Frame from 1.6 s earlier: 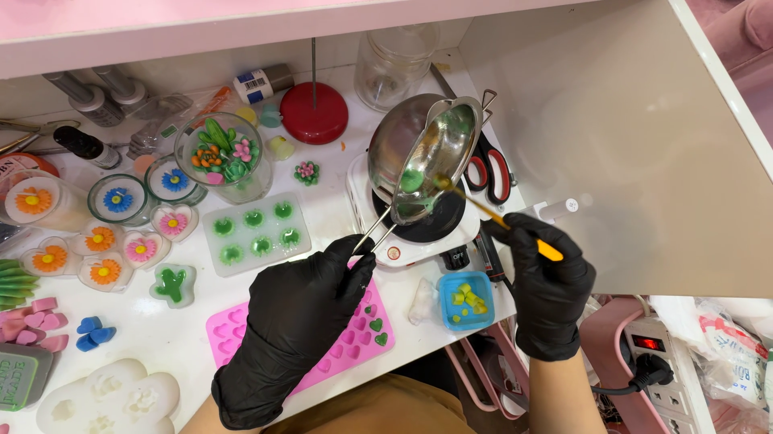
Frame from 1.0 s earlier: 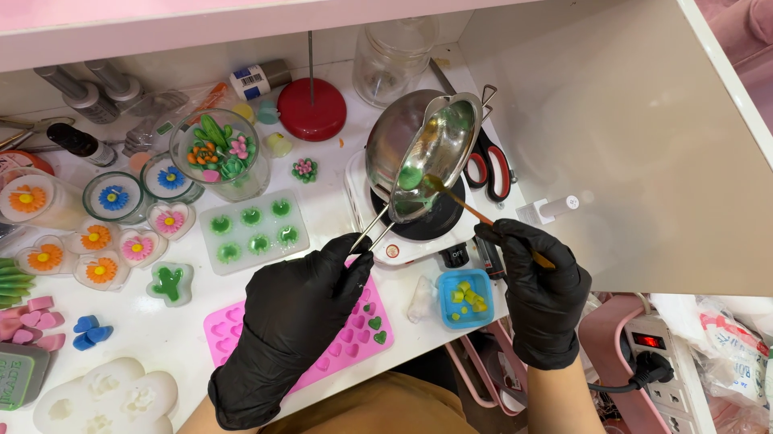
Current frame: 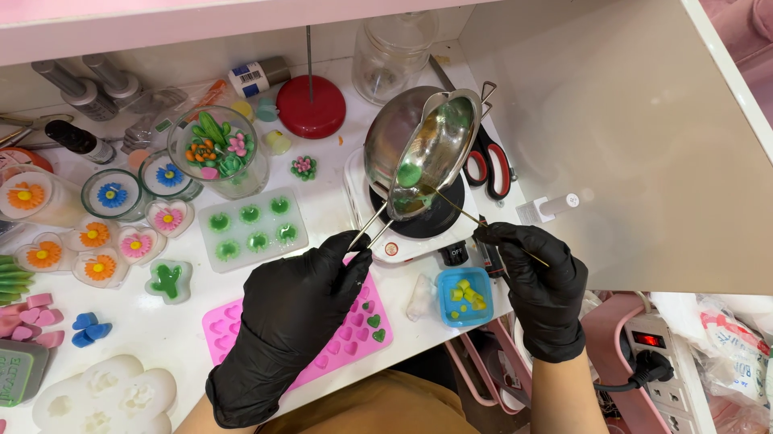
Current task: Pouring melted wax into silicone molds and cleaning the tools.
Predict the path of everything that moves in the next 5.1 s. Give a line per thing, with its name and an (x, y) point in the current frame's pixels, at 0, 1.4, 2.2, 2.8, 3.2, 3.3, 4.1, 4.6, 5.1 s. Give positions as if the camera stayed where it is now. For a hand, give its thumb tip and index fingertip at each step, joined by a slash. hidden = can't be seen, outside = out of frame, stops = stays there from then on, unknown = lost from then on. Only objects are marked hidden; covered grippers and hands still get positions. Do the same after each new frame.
steel melting pot with wire handle: (422, 145) (420, 144) (417, 150) (411, 171) (346, 246) (343, 260) (354, 270) (356, 270) (360, 274)
long gold stirring spoon: (483, 223) (455, 229) (454, 189) (525, 201) (460, 262) (453, 268) stops
left hand: (363, 266)/(357, 232) (359, 265)/(355, 234) (355, 268)/(351, 240) (334, 291)/(314, 284) (264, 387)/(242, 377) (263, 398)/(238, 391) (275, 380)/(250, 401) (273, 376)/(246, 400) (274, 381)/(251, 392)
right hand: (503, 253)/(515, 235) (470, 258)/(471, 240) (465, 214)/(475, 197) (552, 222)/(558, 210) (494, 277)/(491, 258) (484, 283)/(480, 262) (475, 285)/(471, 265) (478, 284)/(475, 264) (481, 285)/(478, 263)

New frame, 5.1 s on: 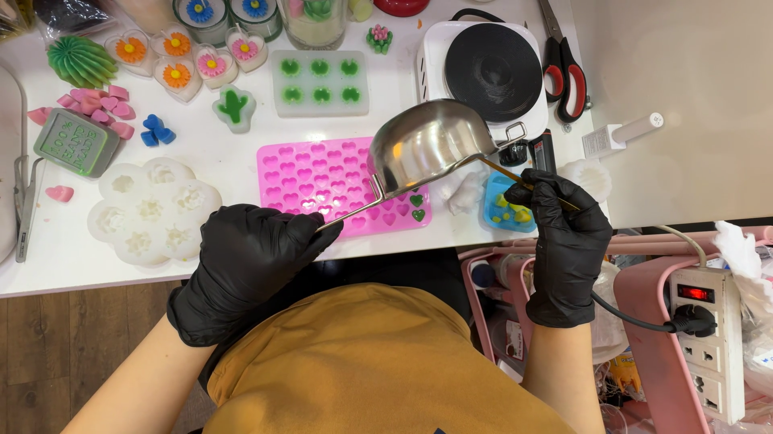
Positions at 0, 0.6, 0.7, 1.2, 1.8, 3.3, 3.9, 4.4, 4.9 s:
steel melting pot with wire handle: (430, 145) (436, 149) (437, 149) (440, 151) (439, 149) (446, 155) (448, 155) (442, 147) (440, 142)
long gold stirring spoon: (516, 178) (520, 180) (520, 180) (523, 181) (496, 195) (490, 202) (498, 199) (497, 212) (502, 215)
right hand: (537, 192)/(538, 174) (540, 194)/(543, 175) (540, 194)/(543, 175) (543, 197)/(545, 176) (506, 213)/(511, 197) (500, 223)/(507, 205) (509, 219)/(517, 201) (512, 232)/(519, 214) (518, 236)/(528, 218)

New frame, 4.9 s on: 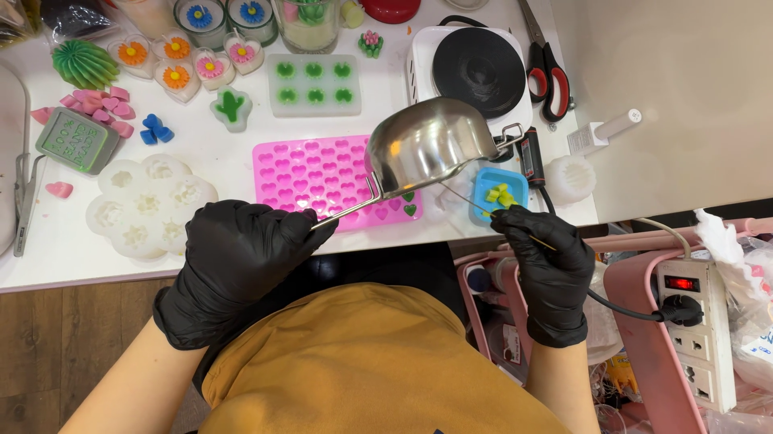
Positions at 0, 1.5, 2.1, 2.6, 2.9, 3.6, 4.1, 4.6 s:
steel melting pot with wire handle: (429, 145) (424, 143) (424, 142) (425, 136) (426, 135) (396, 106) (392, 127) (376, 157)
long gold stirring spoon: (490, 215) (480, 212) (480, 211) (474, 212) (473, 209) (473, 203) (481, 144) (518, 74)
left hand: (320, 217)/(298, 221) (319, 220)/(295, 222) (320, 219)/(295, 220) (318, 217)/(297, 215) (318, 217)/(296, 217) (312, 212)/(287, 208) (312, 228)/(306, 237) (274, 251)/(274, 257)
right hand: (506, 234)/(515, 217) (492, 230)/(498, 213) (493, 230)/(500, 213) (485, 231)/(491, 216) (485, 229)/(494, 212) (498, 220)/(502, 205) (528, 135)/(517, 126) (494, 169)/(494, 141)

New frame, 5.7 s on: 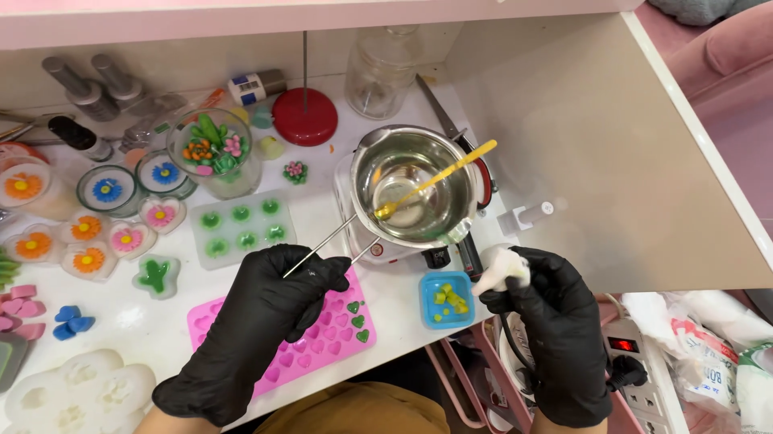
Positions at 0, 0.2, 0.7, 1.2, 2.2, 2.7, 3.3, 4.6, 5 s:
steel melting pot with wire handle: (413, 187) (417, 182) (416, 188) (416, 188) (416, 188) (416, 188) (416, 188) (416, 185) (437, 218)
long gold stirring spoon: (436, 178) (436, 178) (436, 178) (412, 172) (345, 153) (335, 158) (207, 289) (211, 305) (211, 305)
crumpled white tissue: (501, 270) (505, 264) (519, 261) (554, 267) (435, 183) (445, 195) (547, 198) (539, 201) (470, 184)
left hand: (334, 264)/(339, 286) (338, 262)/(348, 283) (422, 187)/(421, 147) (491, 152)/(479, 128) (239, 100)/(246, 99) (225, 121)/(233, 119) (138, 299)/(135, 293) (377, 284)/(367, 292) (401, 325)/(386, 331)
right hand: (517, 284)/(516, 255) (526, 266)/(518, 245) (520, 261)/(507, 246) (554, 269)/(544, 261) (476, 185)/(450, 163) (442, 191)/(451, 165) (508, 193)/(516, 171) (548, 215)/(553, 182) (474, 194)/(483, 176)

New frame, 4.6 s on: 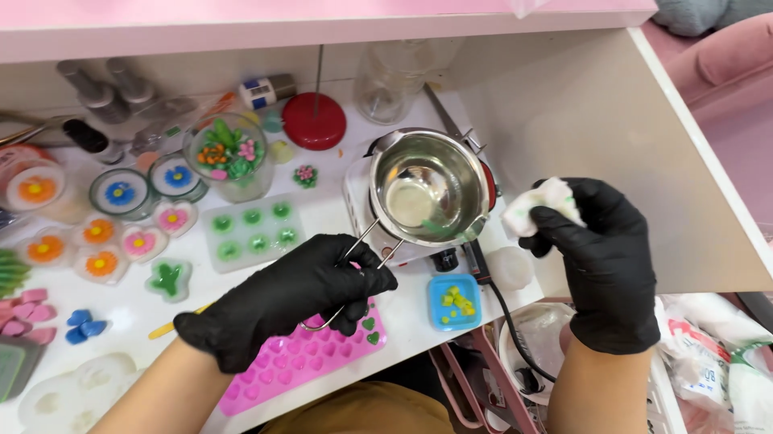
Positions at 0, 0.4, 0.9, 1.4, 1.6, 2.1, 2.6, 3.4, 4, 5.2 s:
steel melting pot with wire handle: (429, 188) (447, 220) (456, 222) (453, 226) (452, 222) (449, 224) (441, 207) (423, 186) (413, 195) (427, 178)
crumpled white tissue: (541, 205) (477, 188) hidden hidden hidden (427, 200) (438, 255) (408, 236) hidden (437, 225)
left hand: (390, 281)/(378, 288) (411, 320)/(396, 325) (426, 335)/(405, 345) (411, 336)/(394, 342) (414, 335)/(394, 346) (415, 338)/(392, 353) (400, 329)/(375, 331) (389, 315)/(369, 309) (386, 316)/(367, 313) (395, 309)/(378, 301)
right hand: (550, 219)/(554, 188) (480, 197)/(489, 181) (431, 218)/(423, 202) (441, 211)/(427, 182) (429, 233)/(413, 228) (446, 219)/(421, 194) (451, 249)/(427, 251) (425, 241)/(409, 228) (453, 212)/(439, 202) (466, 245)/(435, 214)

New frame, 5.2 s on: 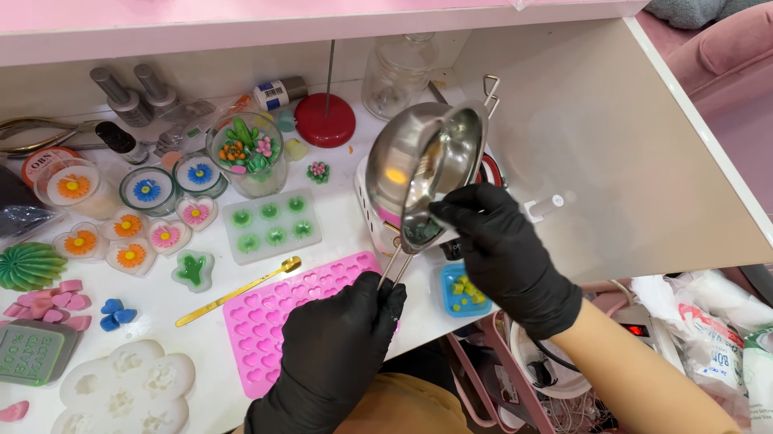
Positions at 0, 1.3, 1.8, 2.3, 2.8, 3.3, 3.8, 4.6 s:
steel melting pot with wire handle: (425, 171) (444, 172) (430, 168) (440, 177) stops
crumpled white tissue: (437, 218) (418, 228) (471, 159) (477, 173) (482, 182) (487, 189) (490, 187) (485, 175)
left hand: (398, 300)/(381, 292) (401, 300)/(385, 293) (407, 258)/(405, 271) (408, 253)/(420, 269) (403, 248)/(422, 269) (407, 247)/(424, 269) (406, 246)/(424, 269) (410, 263)/(421, 274)
right hand: (466, 237)/(435, 207) (447, 227)/(417, 202) (496, 165)/(472, 143) (501, 167)/(483, 152) (507, 181)/(488, 164) (511, 187)/(495, 172) (516, 189)/(499, 170) (511, 174)/(494, 156)

